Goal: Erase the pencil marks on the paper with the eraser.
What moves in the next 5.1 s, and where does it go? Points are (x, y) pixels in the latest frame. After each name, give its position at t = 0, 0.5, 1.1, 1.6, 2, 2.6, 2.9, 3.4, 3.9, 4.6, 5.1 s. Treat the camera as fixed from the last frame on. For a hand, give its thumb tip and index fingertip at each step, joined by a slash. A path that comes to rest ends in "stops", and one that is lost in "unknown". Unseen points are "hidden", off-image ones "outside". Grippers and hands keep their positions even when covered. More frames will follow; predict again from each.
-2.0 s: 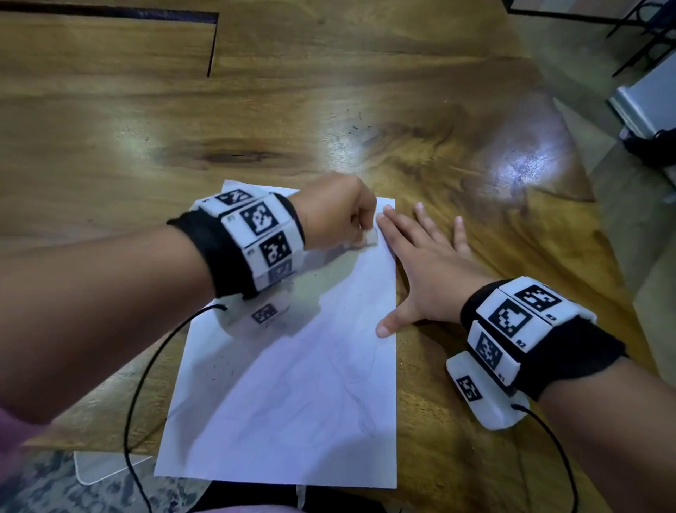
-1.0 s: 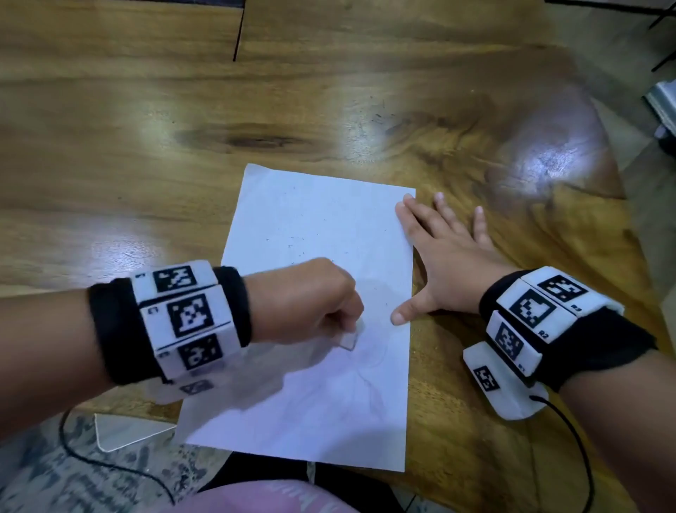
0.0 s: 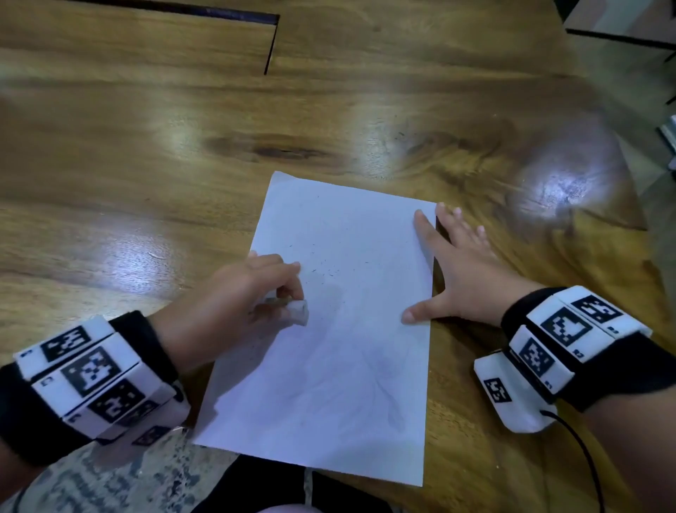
small white eraser: (297, 312) (326, 247) (338, 273) (317, 306) (313, 290) (290, 321) (298, 294) (318, 289) (316, 321) (324, 339) (386, 240)
white sheet of paper: (334, 319) (363, 252) (359, 259) stops
left hand: (309, 318)/(299, 309) (334, 249)/(332, 238) (339, 265)/(338, 265) (326, 308)/(310, 302) (312, 289)/(314, 284) (294, 318)/(283, 317) (299, 291)/(293, 292) (324, 288)/(316, 284) (324, 327)/(310, 322) (321, 337)/(315, 338) (385, 234)/(393, 227)
right hand: (395, 322)/(415, 209) (389, 302)/(406, 197) (375, 311)/(381, 205) (374, 313)/(378, 207) (373, 317)/(376, 207) (374, 322)/(378, 206) (374, 323)/(375, 207) (373, 327)/(373, 209) (375, 327)/(372, 209) (378, 326)/(386, 206) (389, 322)/(409, 205)

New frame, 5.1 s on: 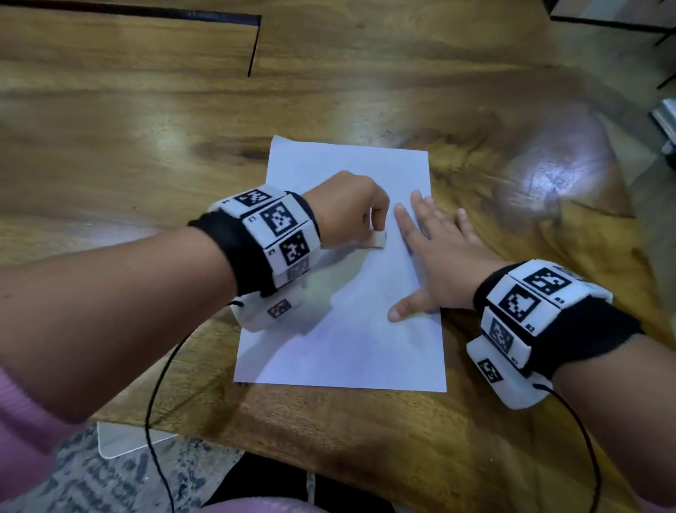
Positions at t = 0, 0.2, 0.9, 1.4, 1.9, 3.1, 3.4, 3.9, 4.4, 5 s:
small white eraser: (375, 239) (346, 307) (370, 259) (350, 281) (335, 292) (298, 357) (322, 331) (291, 333) (288, 325) (355, 282)
left hand: (373, 233)/(381, 226) (343, 302)/(336, 298) (375, 258)/(371, 251) (360, 279)/(347, 273) (344, 292)/(329, 290) (301, 353)/(293, 354) (326, 329)/(308, 328) (296, 333)/(289, 329) (285, 318)/(281, 320) (349, 276)/(360, 271)

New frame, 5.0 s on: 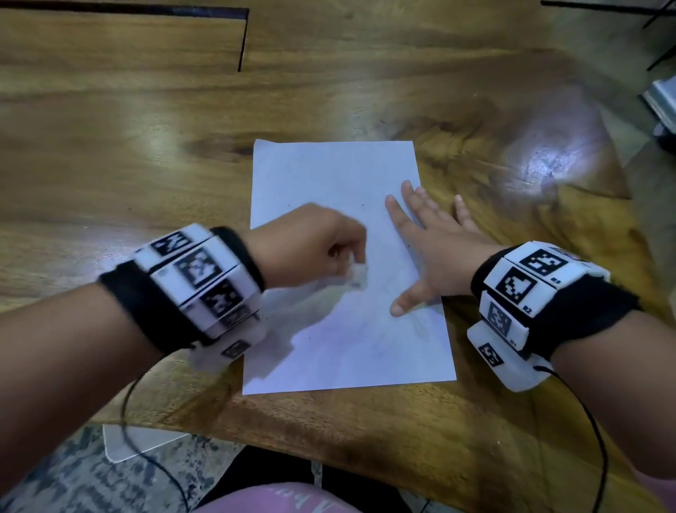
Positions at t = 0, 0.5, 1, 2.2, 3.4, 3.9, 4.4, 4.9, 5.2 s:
small white eraser: (356, 274) (365, 298) (368, 280) (346, 247) (359, 260) (358, 261) (357, 284) (357, 258) (365, 277)
white sheet of paper: (341, 257) (341, 257) (341, 257) (341, 257) (305, 295) stops
left hand: (350, 268)/(361, 262) (366, 289)/(367, 288) (370, 280)/(370, 275) (345, 243)/(348, 245) (364, 252)/(364, 242) (360, 254)/(358, 248) (356, 274)/(354, 277) (351, 246)/(355, 247) (363, 269)/(364, 272)
right hand: (385, 317)/(389, 195) (385, 315)/(394, 196) (384, 315)/(394, 196) (383, 313)/(394, 194) (383, 332)/(387, 225) (378, 333)/(372, 231) stops

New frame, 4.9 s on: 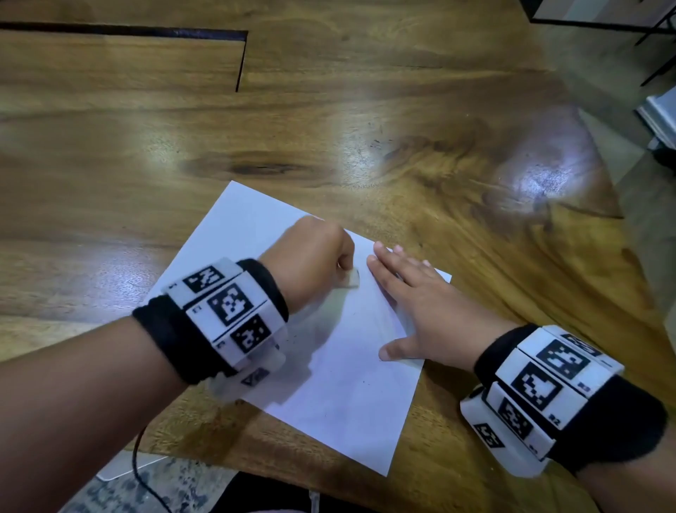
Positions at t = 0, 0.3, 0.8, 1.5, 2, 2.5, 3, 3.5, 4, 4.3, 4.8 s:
small white eraser: (350, 278) (358, 297) (353, 298) (311, 279) (325, 262) (343, 254) (335, 239) (359, 267) (353, 254) (357, 267) (335, 241)
white sheet of paper: (302, 316) (302, 316) (302, 316) (282, 306) stops
left hand: (344, 266)/(348, 267) (356, 289)/(356, 292) (356, 288)/(349, 296) (316, 276)/(326, 262) (318, 251)/(330, 241) (339, 244)/(339, 242) (334, 230)/(328, 234) (359, 258)/(351, 263) (351, 244)/(345, 248) (354, 255)/(351, 257) (334, 237)/(333, 238)
right hand: (369, 353)/(365, 249) (369, 353)/(364, 248) (369, 352)/(364, 247) (368, 326)/(344, 248) (378, 318)/(339, 221) (379, 319)/(333, 226) (379, 313)/(332, 222) stops

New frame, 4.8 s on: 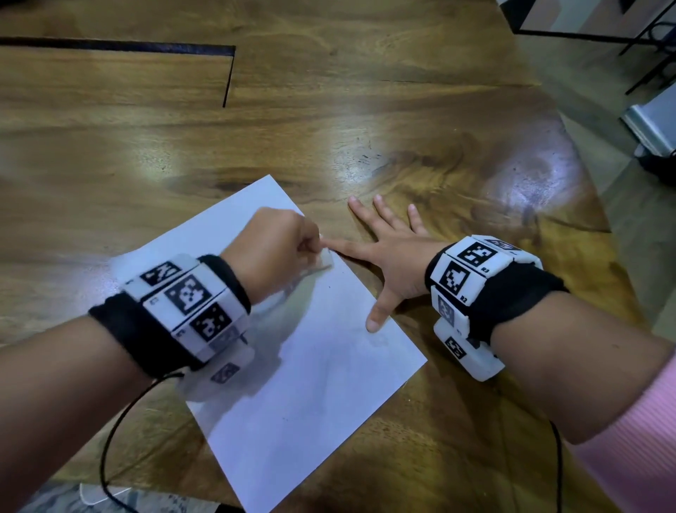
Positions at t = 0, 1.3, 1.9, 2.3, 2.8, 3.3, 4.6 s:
small white eraser: (322, 259) (327, 317) (331, 304) (349, 304) (340, 317) (355, 283) (346, 343)
white sheet of paper: (266, 323) (266, 323) (277, 340) stops
left hand: (321, 256)/(321, 256) (338, 311)/(322, 312) (330, 299)/(328, 299) (350, 298)/(346, 297) (337, 303)/(340, 301) (352, 280)/(349, 278) (343, 333)/(339, 336)
right hand: (370, 333)/(320, 236) (363, 325)/(320, 252) (364, 353)/(369, 264) (364, 355)/(368, 266) stops

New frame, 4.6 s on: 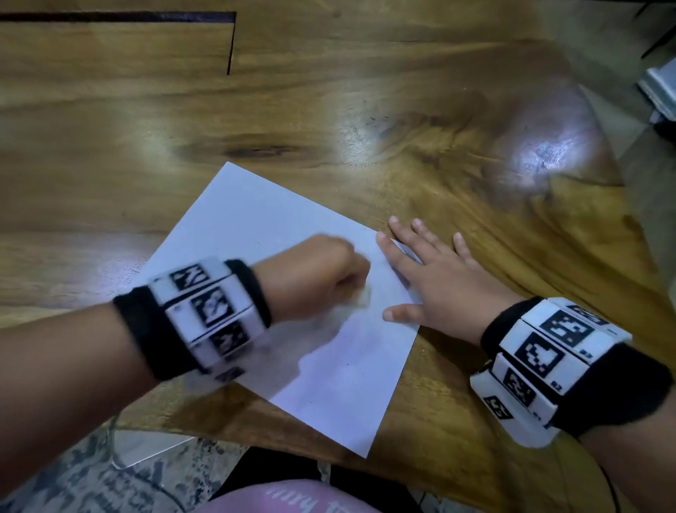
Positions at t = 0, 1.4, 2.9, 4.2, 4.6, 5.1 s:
small white eraser: (360, 297) (368, 302) (342, 356) (396, 277) (390, 291) (380, 301)
left hand: (357, 288)/(353, 292) (364, 293)/(362, 296) (331, 341)/(330, 352) (394, 270)/(389, 270) (387, 279)/(388, 281) (373, 290)/(375, 292)
right hand: (379, 312)/(379, 229) (379, 312)/(379, 229) (377, 357)/(418, 254) (372, 371)/(419, 255) stops

